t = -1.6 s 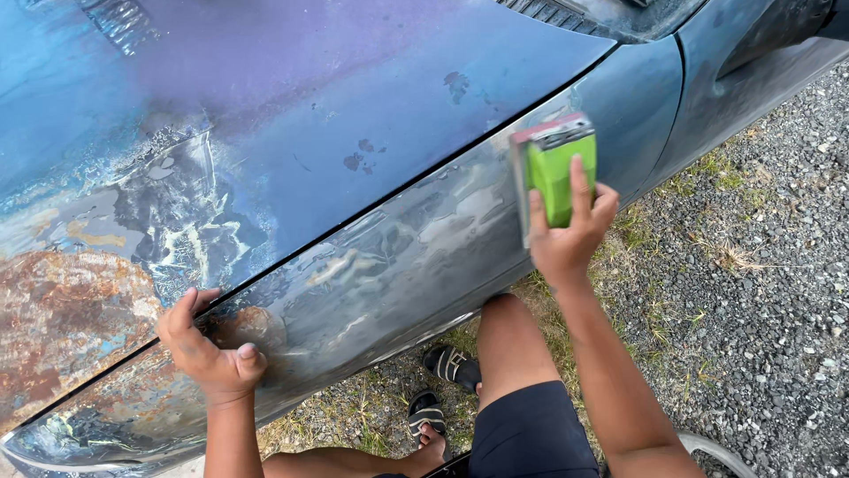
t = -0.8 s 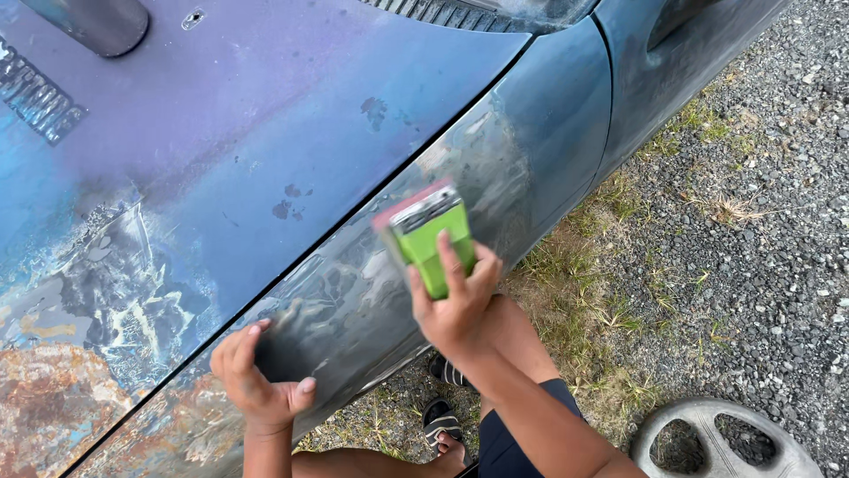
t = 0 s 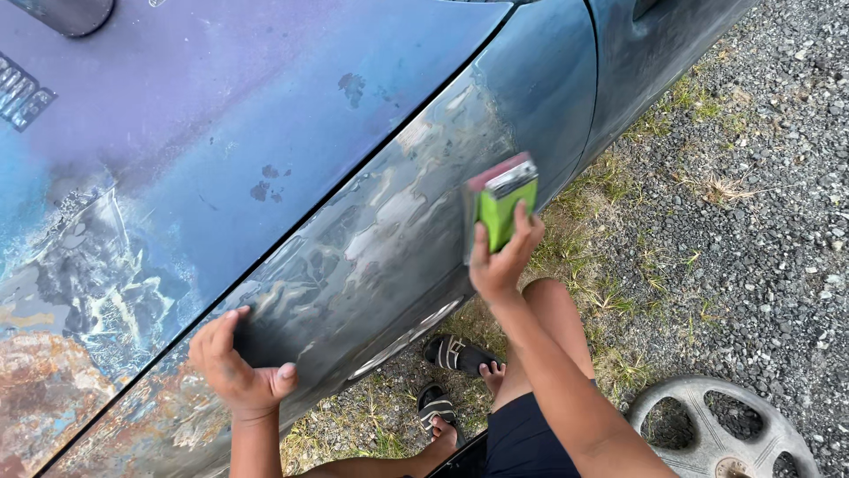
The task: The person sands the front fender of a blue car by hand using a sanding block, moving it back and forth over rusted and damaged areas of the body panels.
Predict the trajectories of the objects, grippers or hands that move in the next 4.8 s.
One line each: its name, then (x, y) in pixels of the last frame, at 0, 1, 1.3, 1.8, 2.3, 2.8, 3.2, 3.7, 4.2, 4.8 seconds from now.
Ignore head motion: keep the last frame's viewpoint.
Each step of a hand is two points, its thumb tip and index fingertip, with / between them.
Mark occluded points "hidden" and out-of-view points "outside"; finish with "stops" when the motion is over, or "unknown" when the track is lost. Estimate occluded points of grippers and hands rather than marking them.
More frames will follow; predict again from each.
green sanding block: (503, 206) (328, 297) (338, 228) (372, 155) (202, 376) (316, 296) (243, 381) (221, 350) (254, 348) (178, 365)
left hand: (289, 367)/(234, 316) (230, 462)/(166, 405) outside outside outside (301, 435)/(254, 402) (273, 399)/(208, 394) (268, 336)/(195, 334) (289, 334)/(228, 323) (218, 344)/(144, 345)
right hand: (479, 233)/(514, 213) (348, 307)/(333, 284) (336, 253)/(329, 211) (354, 179)/(359, 124) (233, 382)/(182, 371) (326, 324)/(308, 290) (323, 378)/(302, 374) (367, 340)/(354, 330) (407, 293)/(390, 289) (435, 259)/(421, 258)

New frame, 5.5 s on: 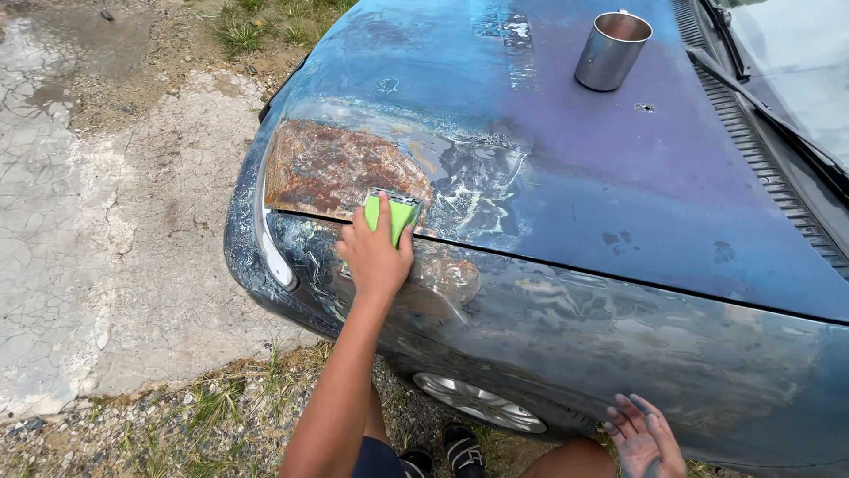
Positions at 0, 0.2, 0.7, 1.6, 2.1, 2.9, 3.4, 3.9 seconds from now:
green sanding block: (389, 223) (553, 282) (411, 238) (494, 280) (512, 309) (335, 263) (390, 261) (448, 271)
left hand: (420, 229)/(396, 195) (566, 302)/(568, 253) (435, 247)/(422, 213) (518, 300)/(521, 262) (531, 332)/(539, 295) (374, 271)/(346, 248) (416, 279)/(398, 252) (463, 286)/(451, 259)
right hand: (655, 411)/(633, 395) (651, 400)/(630, 383) (669, 391)/(647, 376) (667, 370)/(651, 356) (617, 344)/(603, 327) (590, 271)/(594, 265) (601, 273)/(600, 267) (658, 307)/(653, 298)

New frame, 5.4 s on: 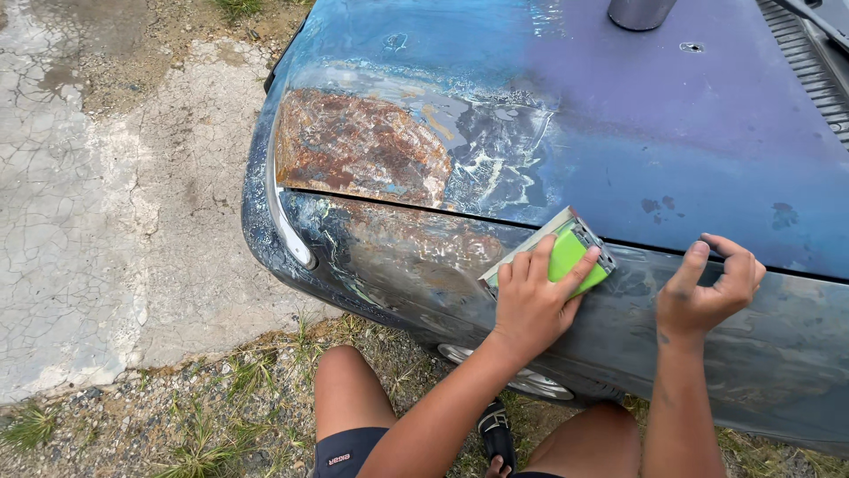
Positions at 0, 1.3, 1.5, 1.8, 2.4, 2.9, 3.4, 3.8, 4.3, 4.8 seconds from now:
green sanding block: (554, 263) (503, 267) (420, 242) (551, 312) (510, 279) (558, 312) (599, 327) (674, 367) (729, 355) (811, 353)
left hand: (572, 286)/(583, 245) (512, 293)/(526, 264) (448, 266)/(435, 236) (553, 332)/(579, 307) (514, 301)/(530, 278) (562, 326)/(592, 317) (606, 351)/(605, 317) (689, 401)/(675, 340) (737, 385)/(740, 349) (844, 310)/(837, 310)
right hand: (708, 250)/(700, 246) (714, 256)/(706, 252) (709, 258)/(701, 253) (713, 258)/(707, 253) (714, 257)/(703, 255) (769, 329)/(738, 320) (594, 386)/(604, 367) (640, 438)/(702, 418) (685, 350)/(750, 353) (766, 334)/(841, 335)

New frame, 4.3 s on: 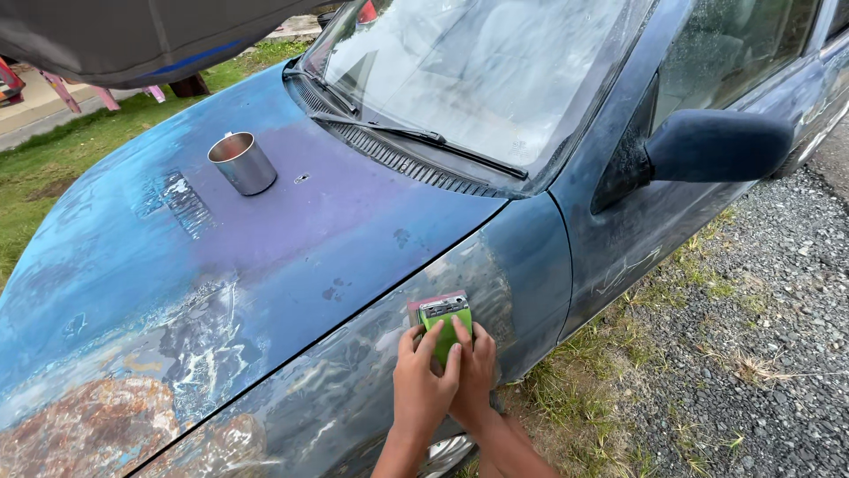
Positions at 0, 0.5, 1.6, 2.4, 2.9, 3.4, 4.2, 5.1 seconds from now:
green sanding block: (443, 331) (473, 290) (525, 238) (509, 285) (569, 233) (534, 232) (524, 285) (500, 313)
left hand: (455, 347)/(443, 322) (444, 263)/(444, 264) (465, 251)/(455, 210) (476, 275)/(475, 230) (478, 290)/(473, 231) (482, 279)/(470, 223) (478, 282)/(469, 238) (489, 274)/(477, 254)
right hand: (428, 349)/(451, 319) (448, 300)/(474, 268) (500, 248)/(523, 218) (495, 279)/(519, 252) (539, 226)/(572, 207) (515, 234)/(545, 209) (509, 275)/(542, 257) (482, 311)/(514, 287)

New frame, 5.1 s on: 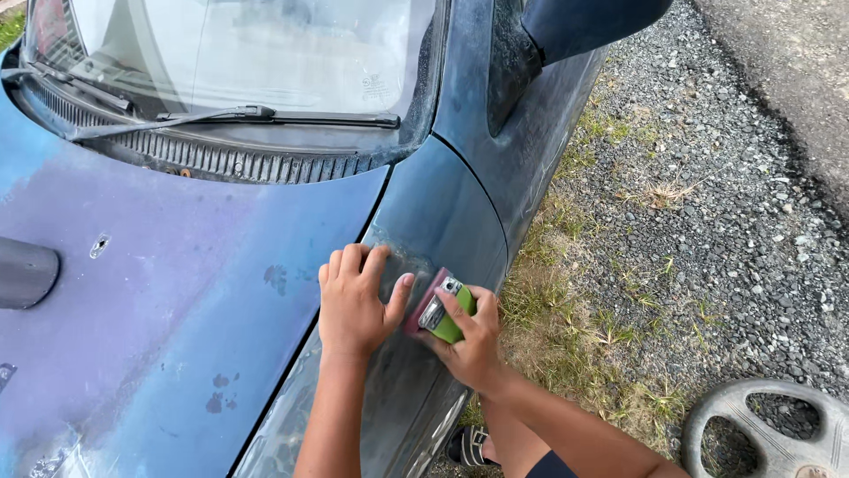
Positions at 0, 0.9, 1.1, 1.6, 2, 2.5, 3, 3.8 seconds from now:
green sanding block: (444, 309) (458, 328) (514, 239) (503, 263) (513, 256) (488, 266) (451, 328) (497, 279)
left hand: (413, 282)/(387, 260) (407, 284)/(384, 264) (408, 280)/(386, 263) (440, 305)/(411, 274) (438, 294)/(411, 265) (416, 278)/(408, 262) (413, 277)/(405, 240) (420, 275)/(401, 224)
right hand: (424, 317)/(447, 272) (443, 323)/(470, 287) (507, 222)/(531, 205) (497, 229)/(525, 217) (502, 238)/(529, 224) (471, 255)/(501, 227) (435, 324)/(463, 283) (485, 253)/(512, 221)

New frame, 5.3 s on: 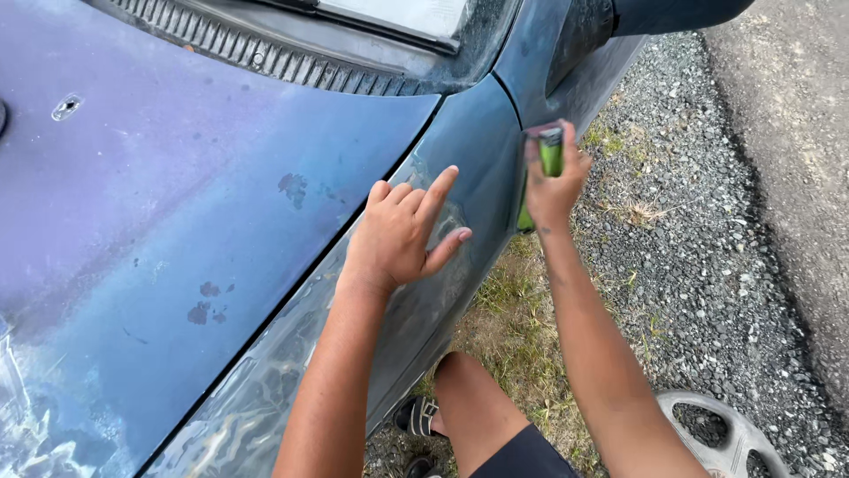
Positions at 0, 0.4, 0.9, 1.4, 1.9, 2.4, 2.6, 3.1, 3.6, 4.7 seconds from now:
green sanding block: (543, 173) (516, 192) (480, 206) (507, 149) (469, 166) (515, 103) (481, 146) (529, 121) (518, 106) (511, 95)
left hand: (464, 228)/(457, 165) (454, 219)/(445, 157) (435, 192)/(423, 133) (409, 176)/(392, 125) (415, 175)/(394, 121) (420, 175)/(397, 121) (414, 175)/(391, 123) (424, 178)/(402, 127) (409, 176)/(394, 128) (409, 174)/(391, 126)
right hand: (519, 156)/(552, 135) (494, 172)/(526, 142) (448, 218)/(475, 177) (476, 153)/(504, 110) (445, 165)/(469, 117) (472, 100)/(503, 57) (453, 157)/(478, 110) (498, 105)/(533, 69) (490, 106)/(522, 64) (471, 83)/(501, 43)

